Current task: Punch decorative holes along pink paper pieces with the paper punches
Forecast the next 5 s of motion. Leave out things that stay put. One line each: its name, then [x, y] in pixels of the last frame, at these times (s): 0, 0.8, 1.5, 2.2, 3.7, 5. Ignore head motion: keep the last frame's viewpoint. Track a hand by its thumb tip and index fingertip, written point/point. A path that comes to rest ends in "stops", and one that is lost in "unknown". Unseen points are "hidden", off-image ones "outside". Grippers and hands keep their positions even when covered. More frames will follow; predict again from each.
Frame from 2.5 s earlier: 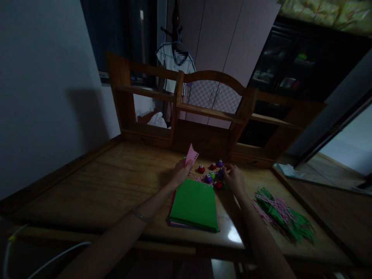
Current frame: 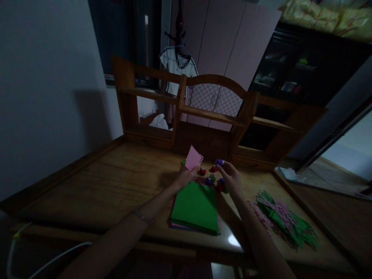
purple paper punch: [219, 163] [209, 167] [207, 168] [204, 169] [207, 172] [208, 174]
right hand: [219, 167]/[219, 162] [209, 173]/[210, 166] [208, 173]/[209, 167] [207, 174]/[208, 167] [206, 175]/[205, 171] [205, 177]/[205, 173]

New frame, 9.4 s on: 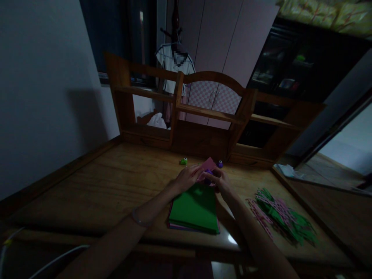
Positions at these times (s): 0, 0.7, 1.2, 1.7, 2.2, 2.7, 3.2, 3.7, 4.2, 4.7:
pink paper piece: [208, 166] [208, 167] [201, 161] [200, 161] [200, 160] [200, 160] [202, 162] [200, 161] stops
purple paper punch: [208, 173] [207, 173] [208, 171] [210, 170] [211, 169] [210, 170] [213, 167] [220, 164] [219, 164] [214, 166]
left hand: [203, 171]/[206, 170] [202, 173]/[207, 172] [198, 164]/[202, 166] [199, 164]/[201, 168] [199, 166]/[201, 166] [199, 164]/[200, 166] [199, 164]/[202, 167] [199, 164]/[201, 166] stops
right hand: [206, 174]/[205, 171] [205, 174]/[205, 171] [206, 171]/[206, 171] [213, 166]/[209, 169] [215, 165]/[208, 168] [214, 166]/[206, 168] [218, 164]/[211, 165] [226, 160]/[220, 161] [225, 160]/[219, 162] [221, 162]/[213, 165]

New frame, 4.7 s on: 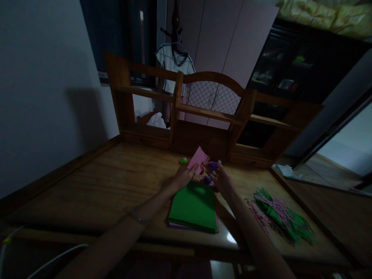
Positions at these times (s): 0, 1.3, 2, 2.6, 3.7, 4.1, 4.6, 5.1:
pink paper piece: [199, 159] [200, 163] [200, 163] [187, 154] stops
left hand: [198, 164]/[201, 164] [199, 166]/[203, 165] [199, 166]/[202, 167] [187, 159]/[188, 165] stops
right hand: [220, 161]/[212, 164] [218, 163]/[213, 165] [223, 160]/[214, 162] [216, 167]/[216, 164] [231, 163]/[224, 166] [203, 176]/[201, 165] [212, 178]/[216, 177] [209, 181]/[212, 177]

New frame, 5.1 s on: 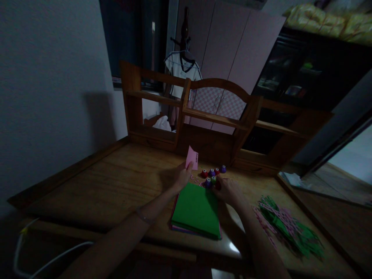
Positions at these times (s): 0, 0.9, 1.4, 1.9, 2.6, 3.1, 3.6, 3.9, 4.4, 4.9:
pink paper piece: [192, 159] [197, 163] [199, 165] [201, 166] [206, 169] [209, 172] [208, 170] [208, 168] [207, 168] [204, 168]
red paper punch: [218, 185] [213, 171] [211, 173] [209, 174] stops
left hand: [192, 162]/[193, 169] [203, 169]/[204, 170] [206, 173]/[206, 173] [204, 171]/[205, 174] [206, 172]/[207, 175] [205, 175]/[208, 176] [206, 175]/[207, 179] stops
right hand: [213, 185]/[216, 182] [215, 174]/[214, 169] [215, 173]/[212, 170] [212, 174]/[210, 172] [207, 180]/[205, 178] stops

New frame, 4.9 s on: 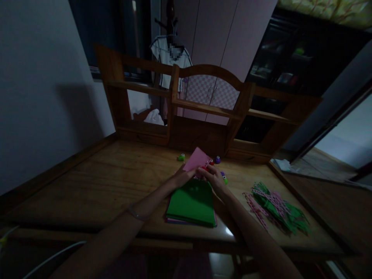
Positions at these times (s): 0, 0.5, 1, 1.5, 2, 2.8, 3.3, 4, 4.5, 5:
left hand: [200, 167]/[203, 172] [199, 165]/[201, 173] [198, 164]/[201, 170] [199, 164]/[201, 168] [197, 161]/[199, 163] [197, 161]/[199, 164] [198, 161]/[199, 165] [197, 160]/[198, 165] [197, 162]/[199, 168] [197, 161]/[199, 168]
right hand: [201, 170]/[200, 172] [200, 169]/[198, 170] [201, 169]/[199, 168] [201, 169]/[199, 168] [209, 162]/[205, 164] [206, 164]/[201, 170] [202, 166]/[199, 171] [202, 167]/[198, 171] [204, 165]/[200, 171] [200, 169]/[199, 170]

